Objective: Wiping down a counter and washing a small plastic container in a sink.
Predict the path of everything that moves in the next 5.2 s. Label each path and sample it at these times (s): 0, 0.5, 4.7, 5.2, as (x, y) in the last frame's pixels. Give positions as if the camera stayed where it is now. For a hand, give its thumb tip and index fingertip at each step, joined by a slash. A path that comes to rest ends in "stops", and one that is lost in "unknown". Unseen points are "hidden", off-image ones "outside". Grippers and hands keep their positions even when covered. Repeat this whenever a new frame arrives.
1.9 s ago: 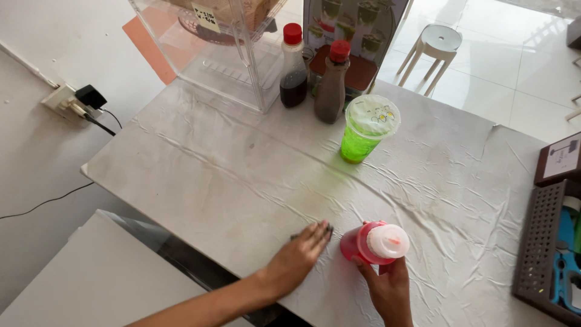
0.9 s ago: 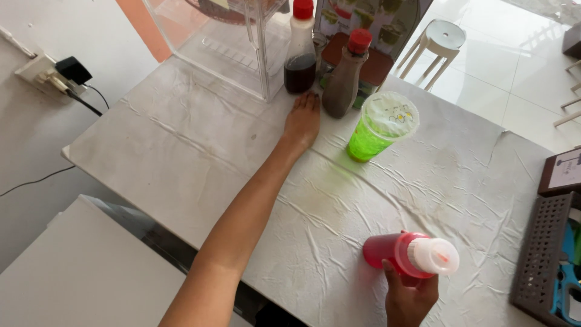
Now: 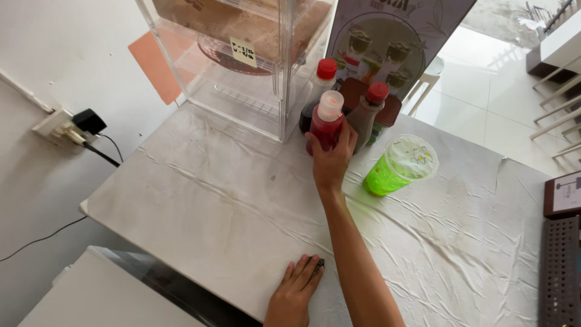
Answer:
brown sauce bottle with red cap: (364, 118) (349, 110) hidden hidden
right hand: (310, 136)/(345, 118) (328, 153)/(360, 133) outside outside

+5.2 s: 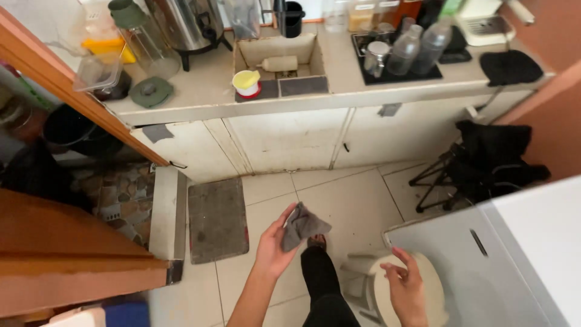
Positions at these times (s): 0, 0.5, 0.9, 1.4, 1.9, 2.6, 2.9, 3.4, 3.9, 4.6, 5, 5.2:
gray cleaning cloth: (302, 226) (284, 87) (277, 62) hidden hidden (281, 62) (281, 59) (281, 55) (283, 59) (284, 65) (278, 49) (274, 41)
left hand: (283, 223)/(294, 207) (279, 82)/(281, 78) (268, 60)/(272, 66) unknown
right hand: (390, 269)/(395, 253) (295, 90)/(294, 91) (289, 49)/(283, 54) (278, 34)/(275, 44) (267, 41)/(271, 48) (284, 44)/(284, 48) (283, 56)/(284, 65) (291, 39)/(293, 45) (287, 63)/(290, 67) (301, 46)/(296, 56) (285, 45)/(278, 43) (282, 30)/(275, 29)

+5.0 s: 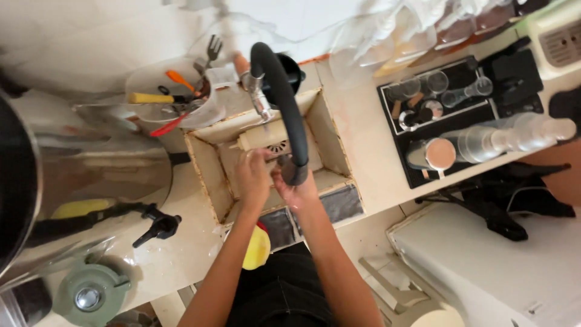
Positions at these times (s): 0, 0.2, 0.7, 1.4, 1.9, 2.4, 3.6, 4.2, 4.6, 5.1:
gray cleaning cloth: (283, 169) (277, 166) (317, 168) (370, 171) (382, 180) (361, 97) (373, 153) (324, 64) (342, 111) (392, 178)
left hand: (258, 151)/(267, 156) (258, 161)/(269, 163) (291, 165)/(296, 168) (295, 177)/(297, 173) (293, 177)/(296, 177) (281, 189)/(283, 181) (294, 180)/(299, 181) (280, 196)/(283, 191) (288, 191)/(291, 188) (293, 186)/(297, 184)
right hand: (293, 157)/(279, 156) (290, 155)/(276, 153) (305, 152)/(296, 155) (381, 182)/(382, 179) (376, 165)/(401, 170) (347, 108)/(354, 84) (362, 166)/(358, 146) (317, 81)/(314, 49) (345, 117)/(339, 97) (381, 182)/(397, 166)

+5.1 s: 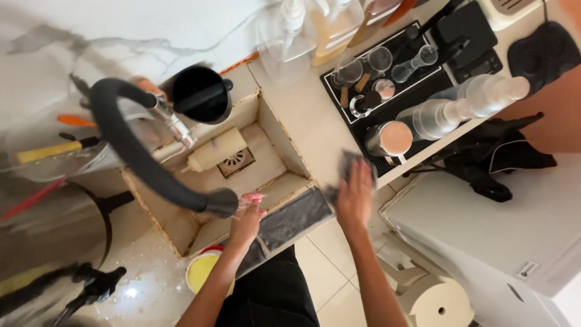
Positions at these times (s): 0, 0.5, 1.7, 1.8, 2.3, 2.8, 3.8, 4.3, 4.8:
gray cleaning cloth: (354, 174) (355, 196) (251, 176) (260, 178) (260, 168) hidden hidden hidden (243, 177)
left hand: (257, 201)/(261, 197) (249, 195)/(254, 193) (222, 159)/(239, 169) (241, 152)/(257, 158) (246, 155)/(255, 166) (273, 155)/(271, 163) (190, 178)/(214, 179) (250, 192)/(251, 198) (167, 285)/(173, 279)
right hand: (343, 181)/(357, 161) (356, 198)/(361, 183) (271, 145)/(261, 160) (268, 156)/(265, 173) (267, 137)/(268, 134) (269, 158)/(269, 166) (241, 142)/(240, 155) (258, 153)/(265, 167) (236, 179)/(241, 176)

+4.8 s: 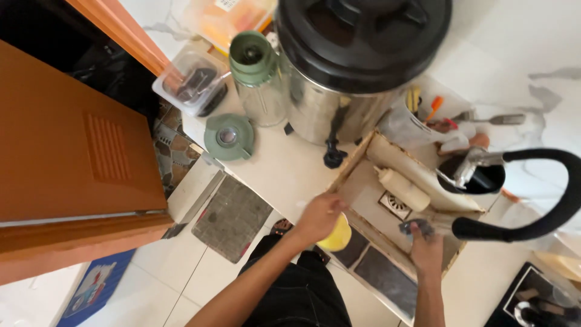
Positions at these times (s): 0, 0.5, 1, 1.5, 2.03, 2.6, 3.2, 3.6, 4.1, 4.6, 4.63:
gray cleaning cloth: (417, 228) (420, 230) (437, 238) (439, 240) (428, 238) (422, 239) (416, 239) (425, 230) hidden hidden hidden
left hand: (344, 207)/(342, 208) (293, 201)/(298, 204) (437, 246)/(443, 237) (415, 229)/(411, 226) (420, 215)/(417, 218) (422, 204)/(416, 222) (437, 215)/(434, 228) (426, 201)/(419, 204) (417, 223)/(415, 224) (415, 239)/(413, 237) (416, 238)/(413, 238)
right hand: (416, 224)/(412, 225) (430, 239)/(437, 229) (458, 240)/(458, 230) (454, 244)/(456, 241) (454, 242)/(448, 248) (431, 224)/(431, 223) (453, 217)/(440, 222) (448, 217)/(431, 210) (456, 213)/(454, 225) (454, 238)/(440, 246) (451, 238)/(437, 246)

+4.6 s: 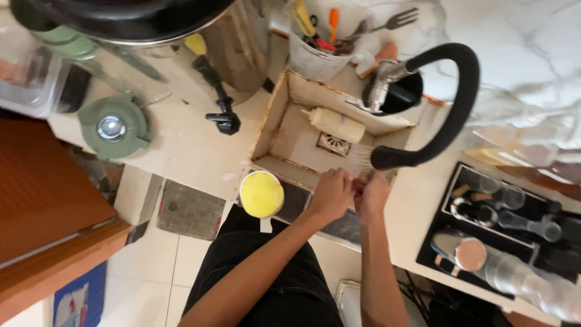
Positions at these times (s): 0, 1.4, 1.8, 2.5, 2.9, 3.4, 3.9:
gray cleaning cloth: hidden (376, 236) (340, 254) (348, 237) (346, 229) (338, 228) (324, 224)
left hand: (347, 178)/(346, 179) (344, 235)/(348, 232) (313, 258)/(321, 247) (327, 253)/(322, 239) (320, 221)/(327, 220) (321, 221)/(324, 223) (314, 231)/(312, 205)
right hand: (383, 166)/(371, 178) (407, 262)/(410, 256) (363, 265)/(360, 259) (373, 252)/(366, 247) (366, 233)/(373, 234) (350, 240)/(362, 229) (333, 241)/(336, 235)

